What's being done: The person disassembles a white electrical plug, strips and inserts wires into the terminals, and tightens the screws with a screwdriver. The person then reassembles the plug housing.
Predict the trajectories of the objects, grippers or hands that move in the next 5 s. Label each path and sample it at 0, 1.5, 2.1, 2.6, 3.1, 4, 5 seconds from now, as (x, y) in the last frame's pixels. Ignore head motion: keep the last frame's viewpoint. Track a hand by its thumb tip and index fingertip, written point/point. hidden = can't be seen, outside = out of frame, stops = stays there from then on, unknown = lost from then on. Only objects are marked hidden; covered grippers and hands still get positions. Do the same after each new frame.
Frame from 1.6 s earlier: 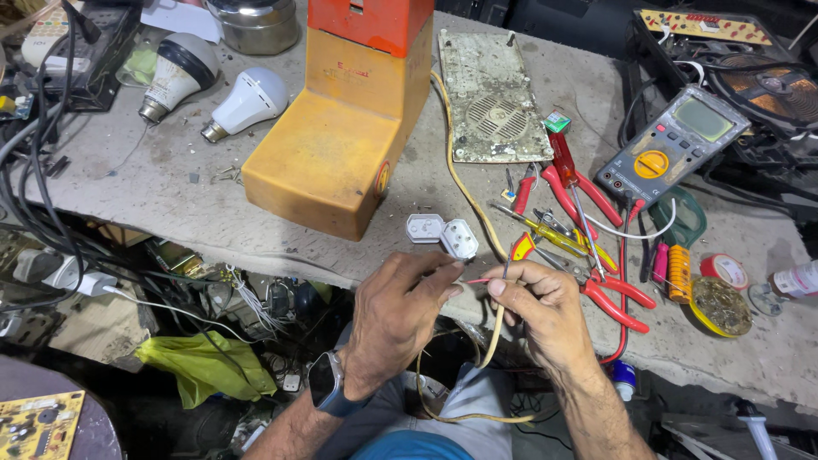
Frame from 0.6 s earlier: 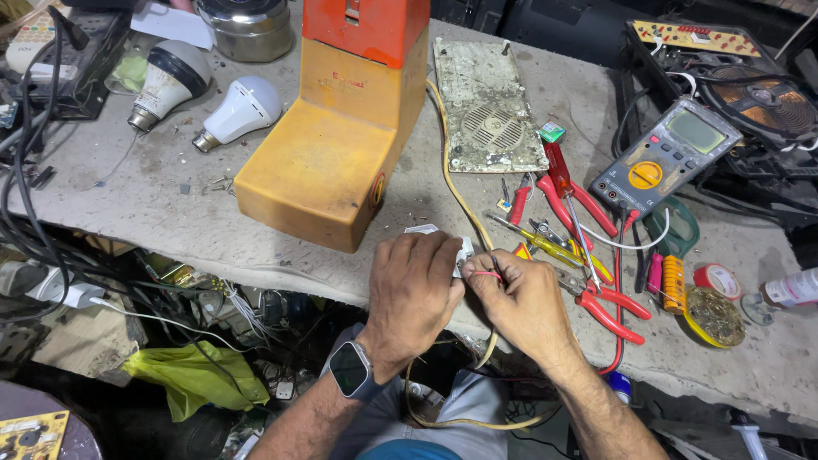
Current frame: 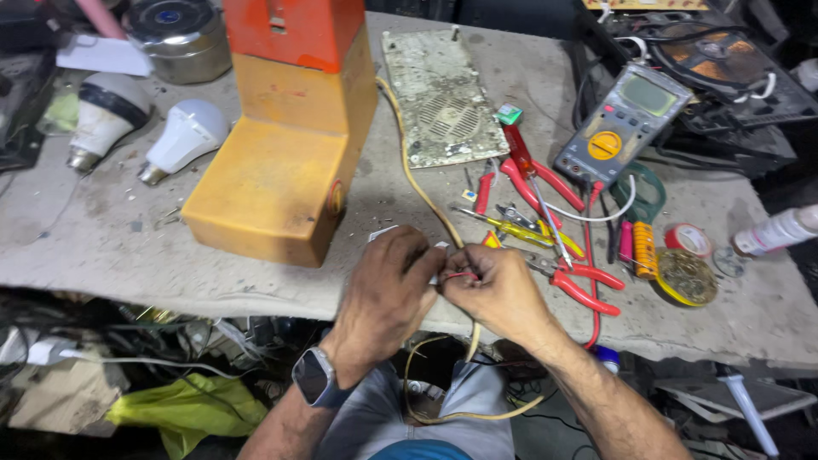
white plug body: (441, 252) (431, 268) (429, 270) (425, 272) (424, 271) (421, 275) (418, 276)
yellow tester screwdriver: (514, 230) (484, 298) (479, 300) (468, 295) (468, 297) (472, 305) (460, 299)
right hand: (451, 279)/(449, 274) (487, 318)/(483, 288) (483, 319)/(477, 289) (480, 313)/(490, 306) (472, 318)/(476, 277) (483, 307)/(461, 308) (472, 312)/(458, 291)

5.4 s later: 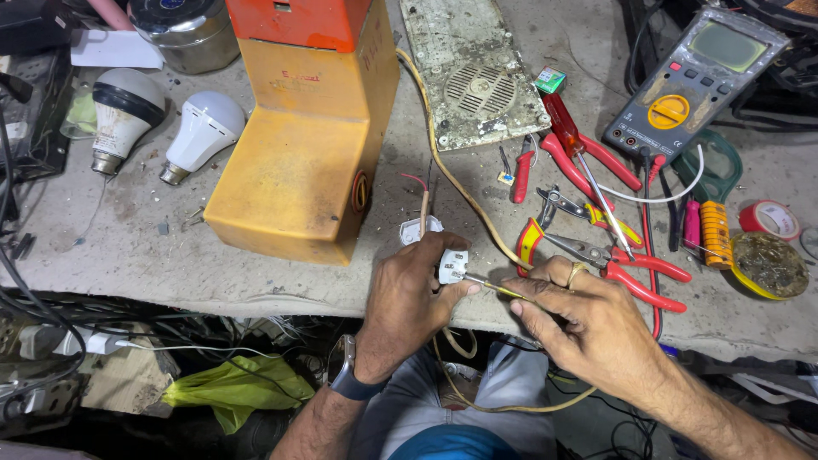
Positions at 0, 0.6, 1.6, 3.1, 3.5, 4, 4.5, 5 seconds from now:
white plug body: (452, 266) (454, 272) (451, 275) (461, 273) (478, 293) (461, 279) (481, 278) (501, 276)
beige power cord: (501, 245) (501, 245) (501, 245) (501, 245) (461, 232) (542, 278) (506, 256) (545, 354)
yellow tester screwdriver: (509, 293) (514, 293) (506, 287) (538, 223) (579, 192) stops
left hand: (479, 292)/(460, 244) (479, 290)/(468, 249) (474, 283)/(465, 248) (481, 293)/(473, 252) (494, 306)/(500, 266) (480, 308)/(493, 252) (475, 303)/(494, 244) (479, 287)/(502, 247)
right hand: (518, 312)/(510, 288) (512, 305)/(498, 288) (510, 306)/(524, 288) (526, 236)/(555, 231) (472, 195)/(470, 189) (569, 236)/(563, 221) (510, 290)/(508, 275) (523, 268)/(520, 254)

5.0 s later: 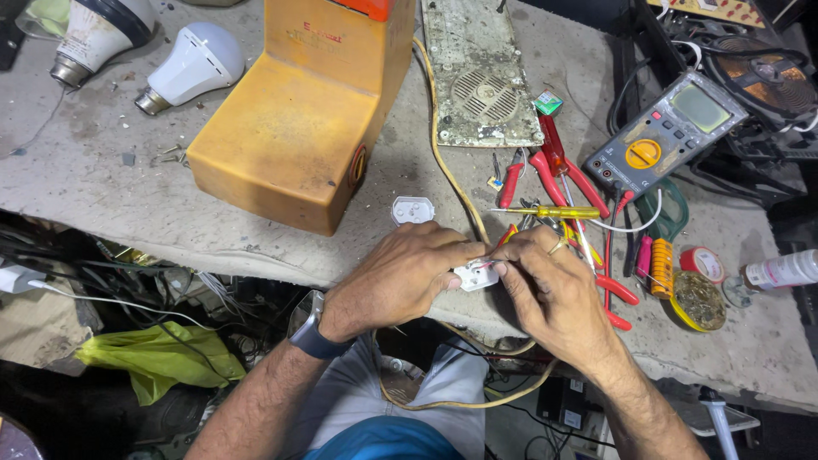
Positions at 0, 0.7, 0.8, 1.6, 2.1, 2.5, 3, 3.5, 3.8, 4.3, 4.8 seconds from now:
white plug body: (477, 275) (479, 273) (479, 273) (479, 272) (487, 257) (487, 257) (489, 262) (488, 258) (492, 264) (495, 265) (479, 263)
beige power cord: (511, 351) (514, 356) (513, 356) (509, 349) (521, 335) (508, 336) (507, 362) (500, 353) (510, 360) (492, 345) (540, 333)
left hand: (454, 282)/(483, 248) (454, 278)/(487, 249) (454, 276)/(489, 250) (458, 280)/(487, 251) (479, 285)/(490, 262) (475, 302)/(481, 280) (482, 323)/(479, 300) (488, 297)/(485, 290) (481, 319)/(502, 286) (487, 309)/(483, 291) (487, 301)/(465, 243)
right hand: (500, 270)/(500, 257) (505, 267)/(504, 254) (504, 267)/(503, 254) (503, 267)/(506, 258) (529, 270)/(526, 270) (514, 286)/(505, 274) (501, 303)/(499, 307) (512, 292)/(513, 289) (514, 299)/(512, 297) (504, 310)/(490, 294) (525, 262)/(522, 251)

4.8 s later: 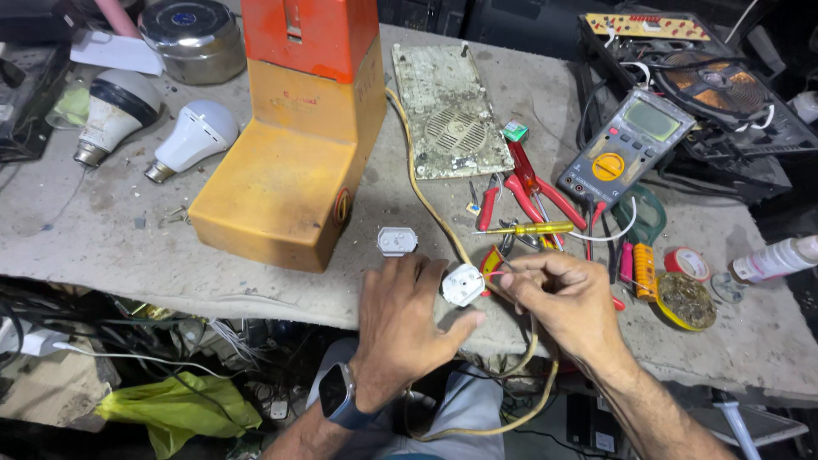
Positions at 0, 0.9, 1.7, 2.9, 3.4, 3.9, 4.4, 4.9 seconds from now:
beige power cord: (530, 348) (490, 310) (488, 312) (495, 357) (498, 361) (529, 316) (521, 312) (529, 314)
yellow tester screwdriver: (533, 229) (533, 229) (533, 229) (533, 229) (533, 229) (530, 232) (557, 298) (515, 271)
left hand: (475, 321)/(447, 268) (452, 315)/(437, 279) (453, 316)/(438, 280) (460, 320)/(442, 281) (444, 295)/(449, 272) (444, 298)/(453, 274) (445, 309)/(451, 279) (443, 301)/(450, 273)
right hand: (509, 280)/(505, 270) (473, 302)/(479, 293) (471, 302)/(476, 292) (463, 288)/(466, 275) (464, 293)/(475, 283) (545, 241)/(549, 229) (554, 319)/(572, 297) (549, 204)/(556, 193)

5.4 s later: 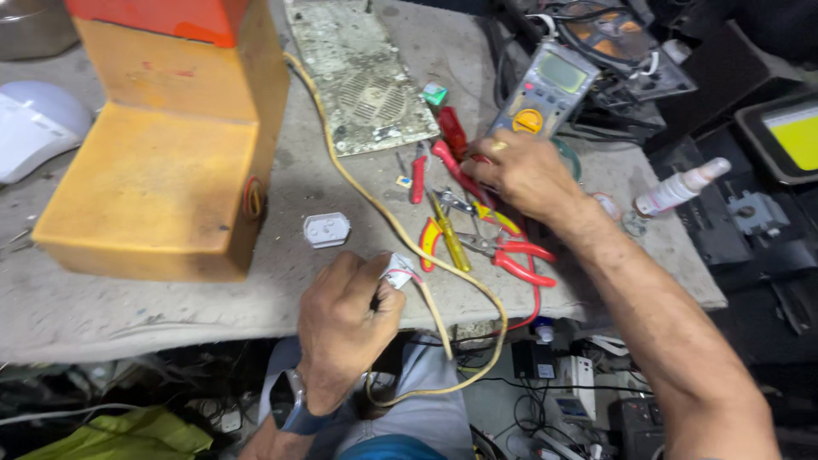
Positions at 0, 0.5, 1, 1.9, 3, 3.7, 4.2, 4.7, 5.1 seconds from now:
beige power cord: (476, 284) (460, 276) (456, 275) (458, 276) stops
long red-handled screwdriver: (463, 153) (500, 378) (502, 362) (487, 354) (500, 363) (494, 341) (504, 337) (499, 330) (499, 329)
right hand: (480, 173)/(468, 164) (493, 410)/(468, 403) (546, 359)/(531, 376) (533, 387)/(534, 365) (518, 398)/(540, 373) (535, 378)/(538, 347) (533, 368)/(552, 348) (526, 357)/(546, 327) (525, 356)/(545, 328)

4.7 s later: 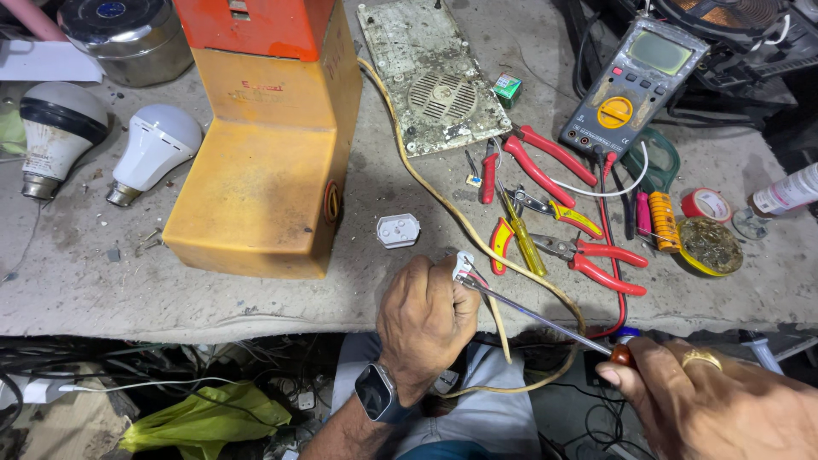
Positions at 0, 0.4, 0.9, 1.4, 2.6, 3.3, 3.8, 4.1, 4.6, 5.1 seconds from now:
long red-handled screwdriver: (582, 340) (581, 339) (574, 345) (574, 353) (576, 343) (582, 366) (569, 375) (575, 365) (555, 357) (582, 347)
left hand: (452, 282)/(453, 259) (452, 285)/(453, 263) (459, 292)/(452, 242) (464, 285)/(456, 250) (468, 282)/(455, 255) (466, 281)/(453, 267) stops
right hand: (612, 372)/(639, 340) (611, 370)/(636, 341) (624, 382)/(613, 348) (618, 395)/(613, 360) (640, 418)/(614, 360) (616, 420)/(625, 360) (606, 422)/(583, 380) (606, 417)/(596, 358) (625, 403)/(582, 371) (632, 378)/(635, 353)

